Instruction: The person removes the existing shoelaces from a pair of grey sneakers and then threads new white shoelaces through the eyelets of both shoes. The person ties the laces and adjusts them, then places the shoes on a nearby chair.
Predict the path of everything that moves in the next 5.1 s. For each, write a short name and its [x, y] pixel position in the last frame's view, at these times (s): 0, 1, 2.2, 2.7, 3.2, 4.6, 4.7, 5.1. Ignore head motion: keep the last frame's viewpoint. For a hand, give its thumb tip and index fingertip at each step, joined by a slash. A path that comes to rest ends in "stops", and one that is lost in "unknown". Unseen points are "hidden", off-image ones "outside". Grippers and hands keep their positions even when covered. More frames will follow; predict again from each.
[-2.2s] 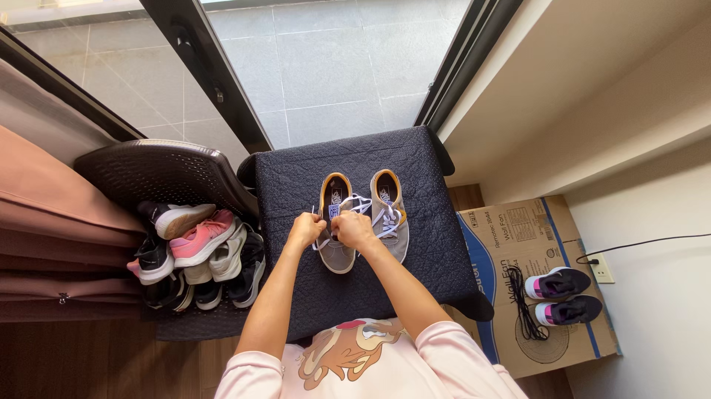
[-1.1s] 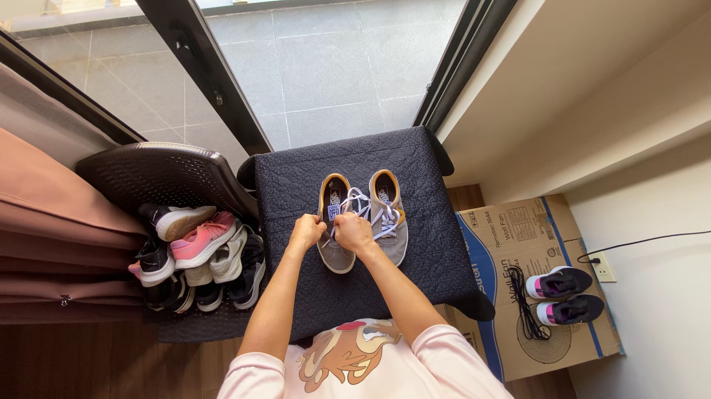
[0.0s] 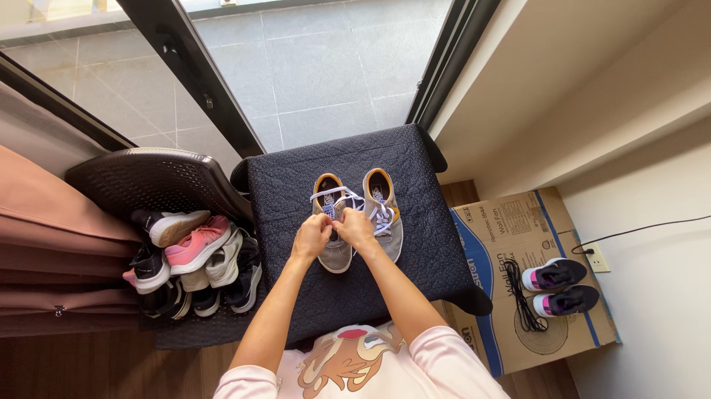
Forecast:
white shoelace: [334, 199] [335, 200] [335, 197] [332, 197] [337, 198] [345, 188] stops
left hand: [329, 226]/[328, 223] [339, 227]/[336, 227] [343, 236]/[344, 224] [336, 229]/[336, 226] [315, 208]/[315, 208] [337, 230]/[336, 230] stops
right hand: [333, 223]/[345, 222] [346, 223]/[348, 223] [350, 224]/[353, 225] [350, 221]/[352, 222] [353, 210]/[356, 215] [342, 233]/[356, 225] [342, 234]/[355, 224] [348, 230]/[352, 222]

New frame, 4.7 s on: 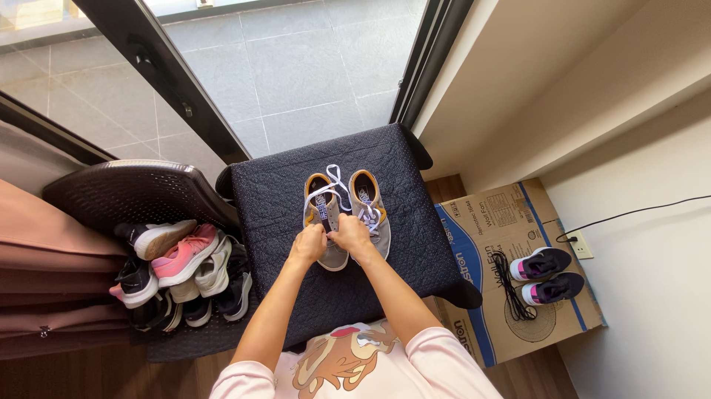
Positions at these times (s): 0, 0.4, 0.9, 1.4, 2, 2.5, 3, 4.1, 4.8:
white shoelace: [330, 190] [327, 191] [325, 192] [325, 191] [329, 189] [329, 199] [316, 191] [318, 218] [310, 206]
left hand: [323, 232]/[322, 233] [326, 228]/[323, 228] [304, 208]/[307, 213] [310, 211]/[312, 215] [319, 193]/[323, 195] [307, 189]/[306, 208] [296, 178]/[298, 201] [321, 186]/[315, 204] [284, 186]/[285, 204]
right hand: [328, 236]/[342, 225] [335, 231]/[339, 223] [338, 230]/[338, 225] [339, 234]/[342, 228] [324, 197]/[319, 200] [370, 190]/[378, 169] [367, 178]/[358, 172] [325, 217]/[328, 226] [342, 204]/[341, 212]

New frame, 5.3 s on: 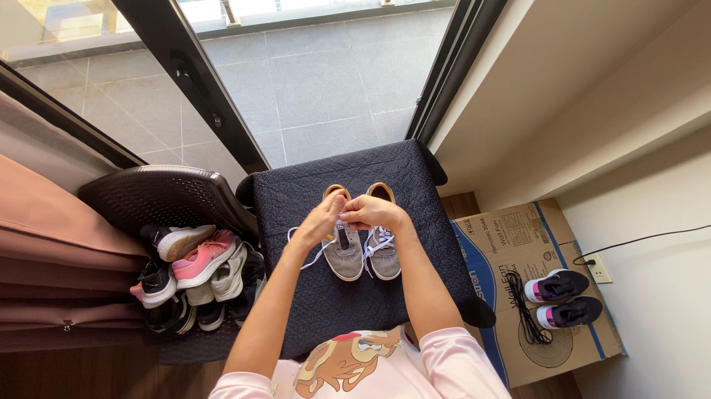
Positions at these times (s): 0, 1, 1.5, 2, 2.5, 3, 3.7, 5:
white shoelace: [321, 242] [329, 231] [327, 231] [320, 235] [318, 237] [326, 201] [347, 174] [344, 177]
left hand: [343, 196]/[343, 190] [344, 207]/[350, 207] [334, 197]/[345, 202] [337, 198]/[346, 201] [340, 201]/[344, 213] [323, 203]/[325, 218] [267, 181]/[268, 186] [335, 222]/[323, 224]
right hand: [341, 214]/[343, 222] [356, 195]/[350, 188] [346, 198]/[343, 195] [338, 201]/[338, 197] [338, 197]/[330, 193] [388, 161]/[383, 164] [445, 150]/[442, 150] [339, 213]/[351, 206]

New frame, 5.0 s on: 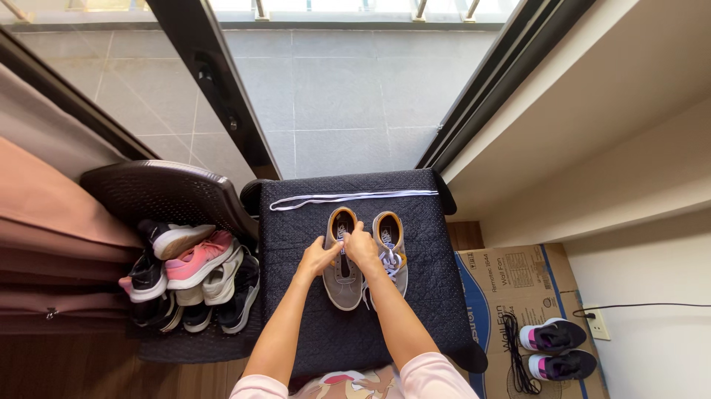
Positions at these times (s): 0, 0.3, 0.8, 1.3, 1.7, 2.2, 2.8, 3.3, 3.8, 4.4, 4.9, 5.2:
grey sneaker with yellow collar: [342, 259] [313, 259] [276, 254] stops
left hand: [341, 244]/[328, 243] [305, 241]/[291, 235] [261, 238]/[259, 240] [264, 229]/[256, 220] [295, 221]/[291, 204] [361, 244]/[361, 231] [380, 262]/[375, 251] [375, 255]/[376, 254] [376, 251]/[386, 233] [385, 248]/[377, 245] [378, 249]/[378, 244] [379, 250]/[379, 244]
right hand: [346, 235]/[359, 229] [322, 228]/[326, 225] [274, 227]/[285, 228] [280, 224]/[291, 218] [323, 216]/[330, 207] [407, 244]/[405, 238] [399, 268]/[406, 266] [428, 255]/[426, 259] [423, 248]/[419, 237] [411, 250]/[411, 247] [399, 255]/[390, 252] [386, 257]/[386, 250]

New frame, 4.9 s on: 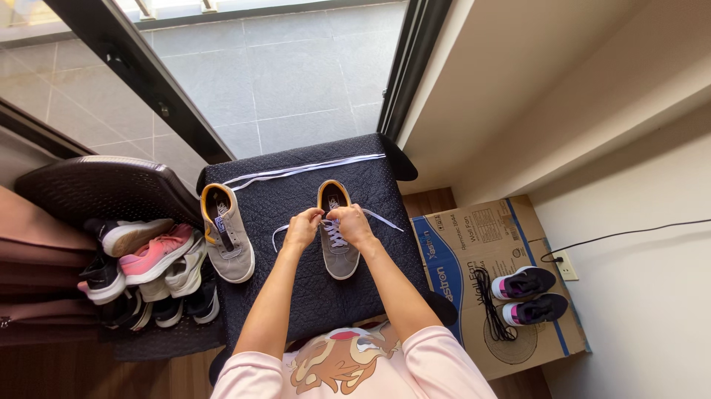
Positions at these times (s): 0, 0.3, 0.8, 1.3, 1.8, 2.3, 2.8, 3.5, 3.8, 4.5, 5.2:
left hand: [320, 215]/[321, 211] [320, 215]/[321, 211] [320, 216]/[323, 215] [326, 219]/[325, 213] [321, 219]/[325, 211] [318, 222]/[324, 209] [317, 222]/[325, 210] [329, 226]/[325, 214] [337, 221]/[326, 217] [328, 211]/[326, 211] [339, 220]/[339, 218]
right hand: [338, 217]/[330, 216] [325, 221]/[326, 215] [346, 206]/[342, 202] [330, 219]/[332, 216] [358, 200]/[353, 202] [331, 219]/[331, 212] [369, 196]/[370, 197] [338, 217]/[351, 213] [351, 215]/[351, 213] stops

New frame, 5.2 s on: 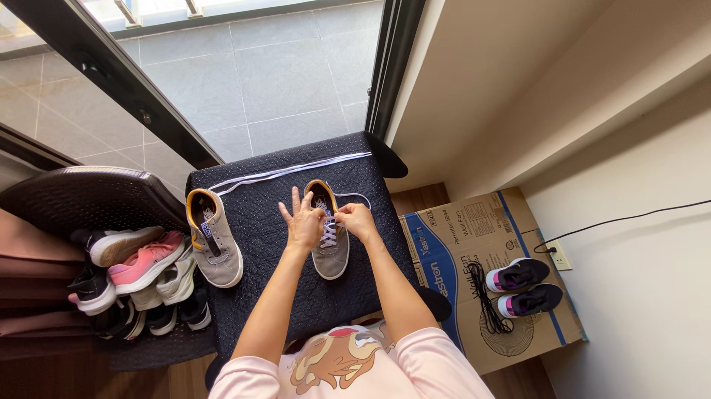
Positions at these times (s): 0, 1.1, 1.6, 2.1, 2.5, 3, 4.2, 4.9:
left hand: [325, 221]/[325, 219] [330, 223]/[329, 212] [321, 225]/[321, 223] [302, 220]/[306, 206] [306, 224]/[311, 218] [301, 226]/[309, 218] stops
right hand: [336, 214]/[338, 212] [339, 215]/[338, 213] [339, 215]/[338, 213] [336, 216]/[338, 215] [336, 215]/[330, 204] [321, 226]/[316, 223] [322, 231]/[326, 228] [327, 222]/[331, 216]

